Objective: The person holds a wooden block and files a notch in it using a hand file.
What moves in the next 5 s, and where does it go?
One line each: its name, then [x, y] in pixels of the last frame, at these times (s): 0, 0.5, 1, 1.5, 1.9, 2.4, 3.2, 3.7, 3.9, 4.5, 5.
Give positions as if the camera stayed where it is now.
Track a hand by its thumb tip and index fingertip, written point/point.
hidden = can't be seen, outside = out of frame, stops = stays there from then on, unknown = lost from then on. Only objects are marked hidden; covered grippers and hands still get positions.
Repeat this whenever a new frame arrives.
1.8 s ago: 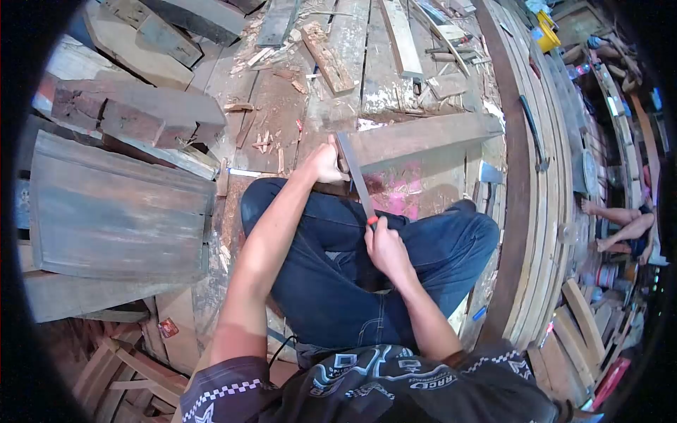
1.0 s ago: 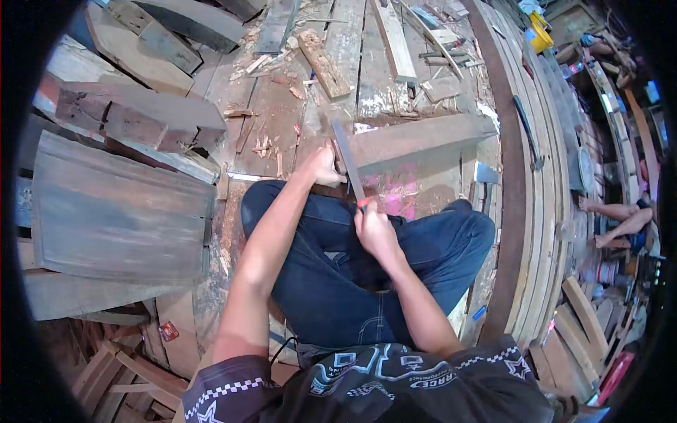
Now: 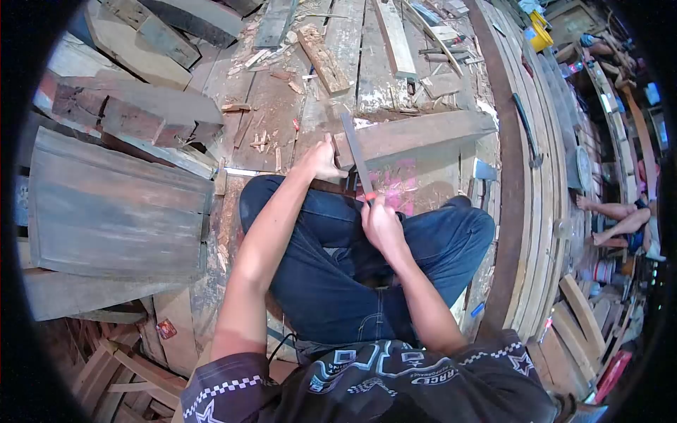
flat hand file with red and black handle: [360, 165] [364, 162] [365, 156] [366, 147] [418, 178] [414, 178] [393, 182] [377, 194] [377, 192] [372, 186] [364, 177]
left hand: [342, 175]/[329, 137] [344, 174]/[331, 130] [343, 176]/[324, 134] [344, 175]/[340, 140] [355, 158]/[327, 135] [355, 174]/[337, 133] [343, 177]/[329, 143] [342, 178]/[331, 136] [343, 175]/[334, 135] [341, 169]/[334, 134] [344, 175]/[324, 129]
right hand: [367, 207]/[377, 206] [369, 200]/[380, 201] [371, 194]/[382, 193] [373, 178]/[377, 183] [414, 197]/[411, 206] [412, 201]/[407, 204] [403, 224]/[408, 206] [384, 252]/[393, 222] [385, 248]/[391, 219] [377, 232]/[388, 210] [368, 216]/[372, 206]

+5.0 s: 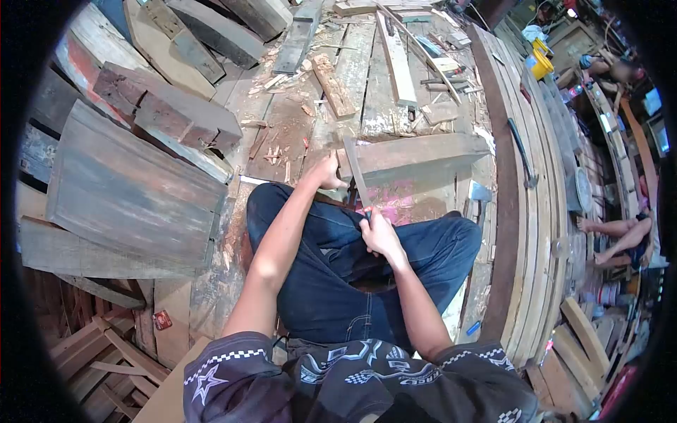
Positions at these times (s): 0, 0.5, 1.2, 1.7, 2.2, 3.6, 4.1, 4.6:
flat hand file with red and black handle: [361, 186] [365, 191] [359, 167] [358, 166] [358, 166] [363, 184] stops
left hand: [345, 188]/[330, 146] [346, 187]/[329, 145] [347, 189]/[334, 149] [344, 188]/[331, 148] [347, 189]/[330, 148] [344, 190]/[336, 148] [347, 189]/[340, 153] [347, 187]/[344, 147]
right hand: [363, 221]/[367, 213] [366, 221]/[370, 215] [360, 198]/[364, 197] [360, 196]/[362, 196] [359, 195]/[363, 197] [365, 216]/[368, 211] [364, 207]/[368, 208] [363, 214]/[368, 212]

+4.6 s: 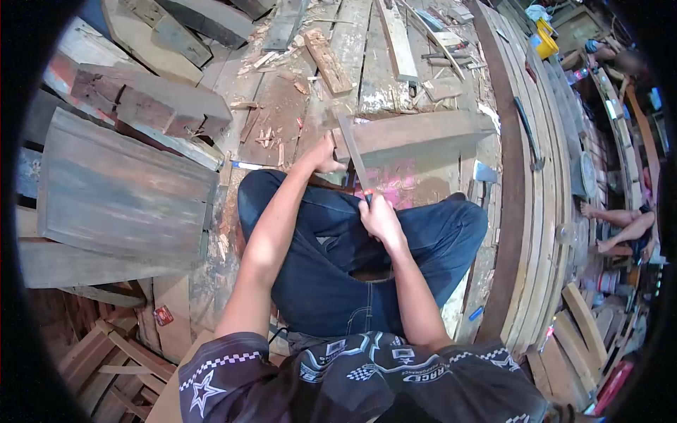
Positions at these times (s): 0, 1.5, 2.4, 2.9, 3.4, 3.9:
flat hand file with red and black handle: [359, 167] [355, 152] [377, 166] [382, 173] stops
left hand: [344, 170]/[341, 126] [344, 171]/[327, 129] [342, 170]/[326, 127] [343, 169]/[333, 128] [349, 170]/[335, 127] [353, 154]/[343, 132]
right hand: [362, 200]/[368, 197] [360, 187]/[372, 186] [384, 189]/[383, 198] [394, 201]/[382, 207] [385, 203]/[381, 208] [384, 203]/[381, 208]

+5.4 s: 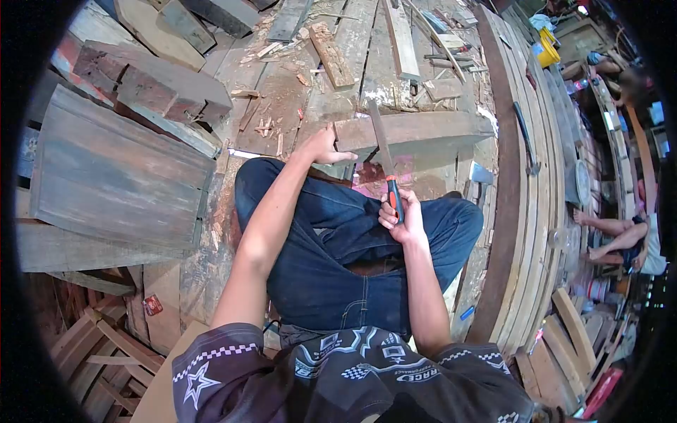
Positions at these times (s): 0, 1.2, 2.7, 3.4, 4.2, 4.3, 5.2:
flat hand file with red and black handle: [386, 161] [368, 147] [384, 184] [381, 177] [368, 147] [368, 142] [372, 142]
left hand: [352, 161]/[339, 122] [352, 159]/[340, 122] [338, 150]/[326, 129] [350, 159]/[334, 130] [350, 157]/[331, 118] [350, 159]/[330, 117] [348, 158]/[335, 120]
right hand: [403, 188]/[387, 199] [373, 185]/[375, 154] [385, 225]/[389, 193] [385, 217]/[393, 203] [369, 185]/[380, 184] [367, 179]/[379, 177] [372, 178]/[383, 179]

